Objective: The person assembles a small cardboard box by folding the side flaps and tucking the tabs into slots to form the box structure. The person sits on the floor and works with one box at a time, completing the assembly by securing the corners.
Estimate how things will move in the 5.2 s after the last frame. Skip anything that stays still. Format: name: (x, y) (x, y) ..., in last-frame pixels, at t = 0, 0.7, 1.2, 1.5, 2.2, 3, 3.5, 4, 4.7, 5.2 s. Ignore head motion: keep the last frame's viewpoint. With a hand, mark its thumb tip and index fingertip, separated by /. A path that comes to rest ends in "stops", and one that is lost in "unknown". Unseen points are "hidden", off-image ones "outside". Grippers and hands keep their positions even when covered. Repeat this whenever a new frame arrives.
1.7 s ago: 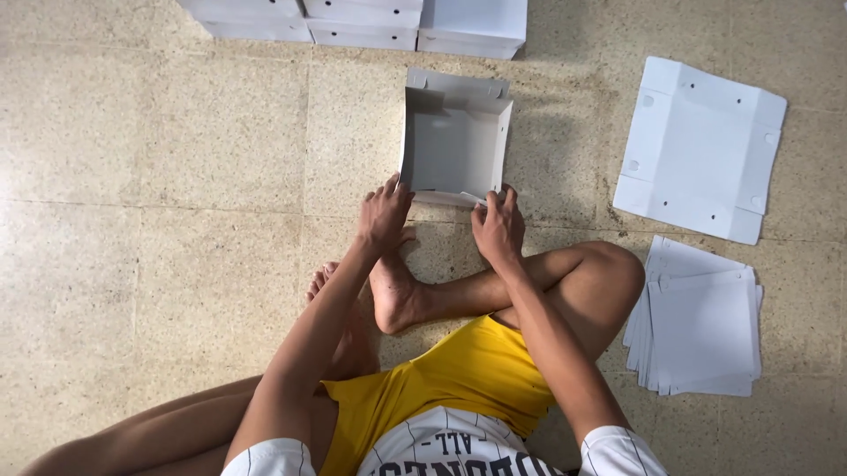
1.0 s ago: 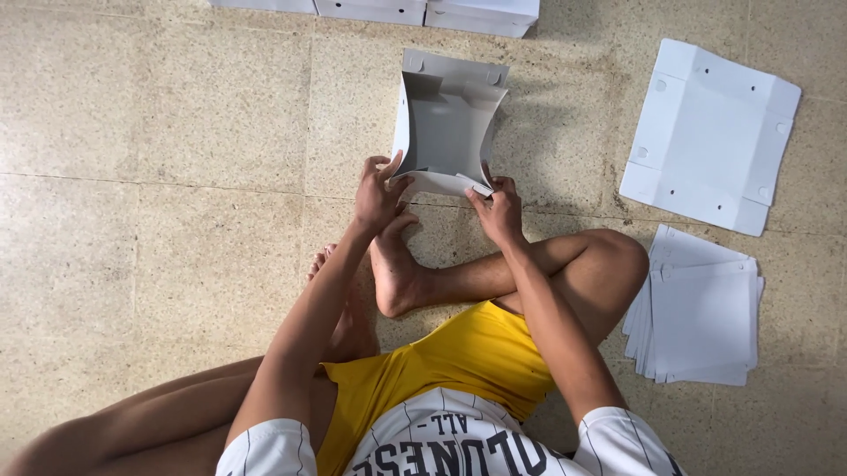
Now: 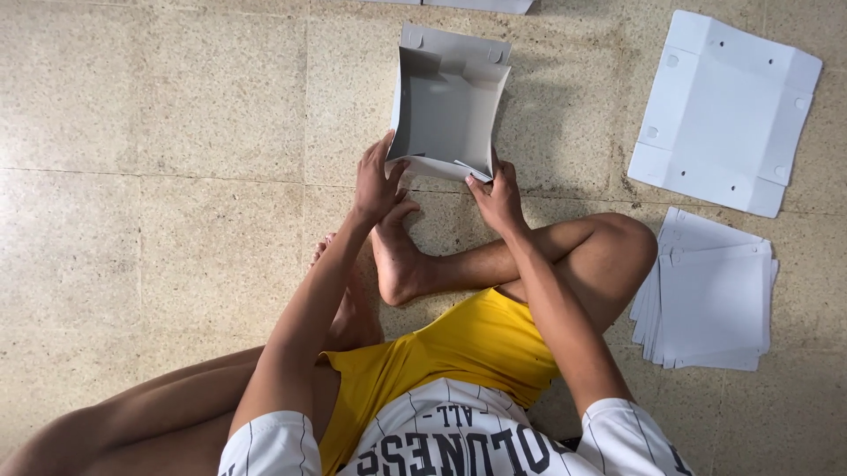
open white cardboard box: (450, 106) (450, 106) (444, 87) (417, 105) (436, 119) (450, 114) (455, 113) (450, 112) (430, 111) (429, 121)
left hand: (407, 164)/(392, 129) (410, 168)/(397, 134) (390, 152)/(379, 179) (398, 153)/(372, 146) (425, 173)/(390, 126) (411, 171)/(384, 131) (402, 167)/(386, 138) (410, 166)/(390, 123) (451, 200)/(450, 178) (446, 203)/(446, 194)
right hand: (467, 178)/(487, 156) (470, 176)/(487, 166) (482, 172)/(523, 145) (489, 181)/(478, 173) (467, 183)/(487, 140) (462, 183)/(503, 137) (478, 160)/(511, 135) (468, 176)/(493, 148) (456, 196)/(477, 151) (476, 188)/(479, 184)

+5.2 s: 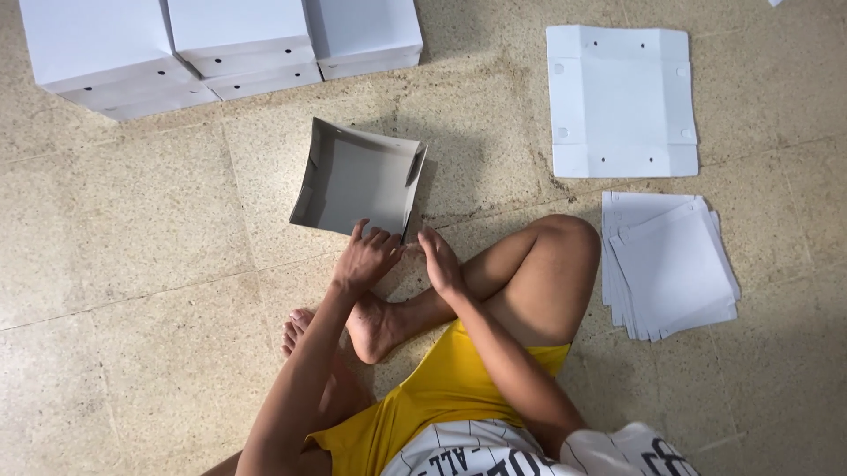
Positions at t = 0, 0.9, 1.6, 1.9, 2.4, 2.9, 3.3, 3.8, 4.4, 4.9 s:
open white cardboard box: (360, 181) (357, 175) (352, 177) (351, 176) (350, 176) (347, 177) (346, 175) (343, 175) (379, 187) (373, 169)
left hand: (400, 249)/(398, 241) (399, 241)/(394, 235) (398, 243)/(391, 231) (401, 242)/(391, 231) (401, 242)/(390, 233) (386, 237)/(386, 226) (389, 238)/(389, 226) (390, 241)/(389, 230) (393, 264)/(394, 255) (381, 239)/(379, 222)
right hand: (419, 231)/(424, 224) (404, 232)/(405, 243) (404, 230)/(402, 239) (404, 230)/(404, 240) (403, 233)/(403, 243) (393, 237)/(394, 236) (395, 238)/(396, 237) (391, 243)/(389, 236) (432, 220)/(472, 193) (417, 221)/(424, 214)

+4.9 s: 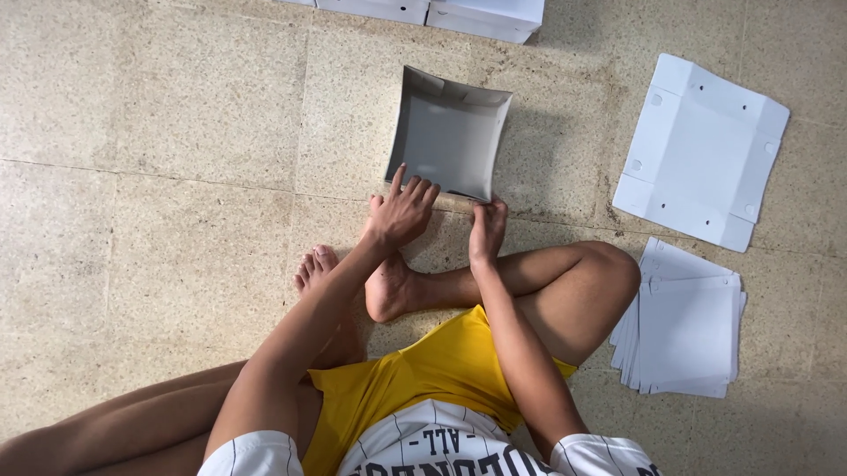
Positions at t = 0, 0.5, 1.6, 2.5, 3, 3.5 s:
open white cardboard box: (449, 135) (422, 130) (410, 141) (405, 167) stops
left hand: (429, 207)/(434, 189) (428, 208)/(447, 198) (434, 211)/(452, 195) (462, 198)/(470, 187) (464, 193)/(472, 180) (466, 199)/(477, 183)
right hand: (474, 202)/(482, 197) (455, 205)/(458, 197) (464, 201)/(459, 198) (476, 192)/(472, 190) (479, 194)/(473, 193) (482, 198)/(475, 194)

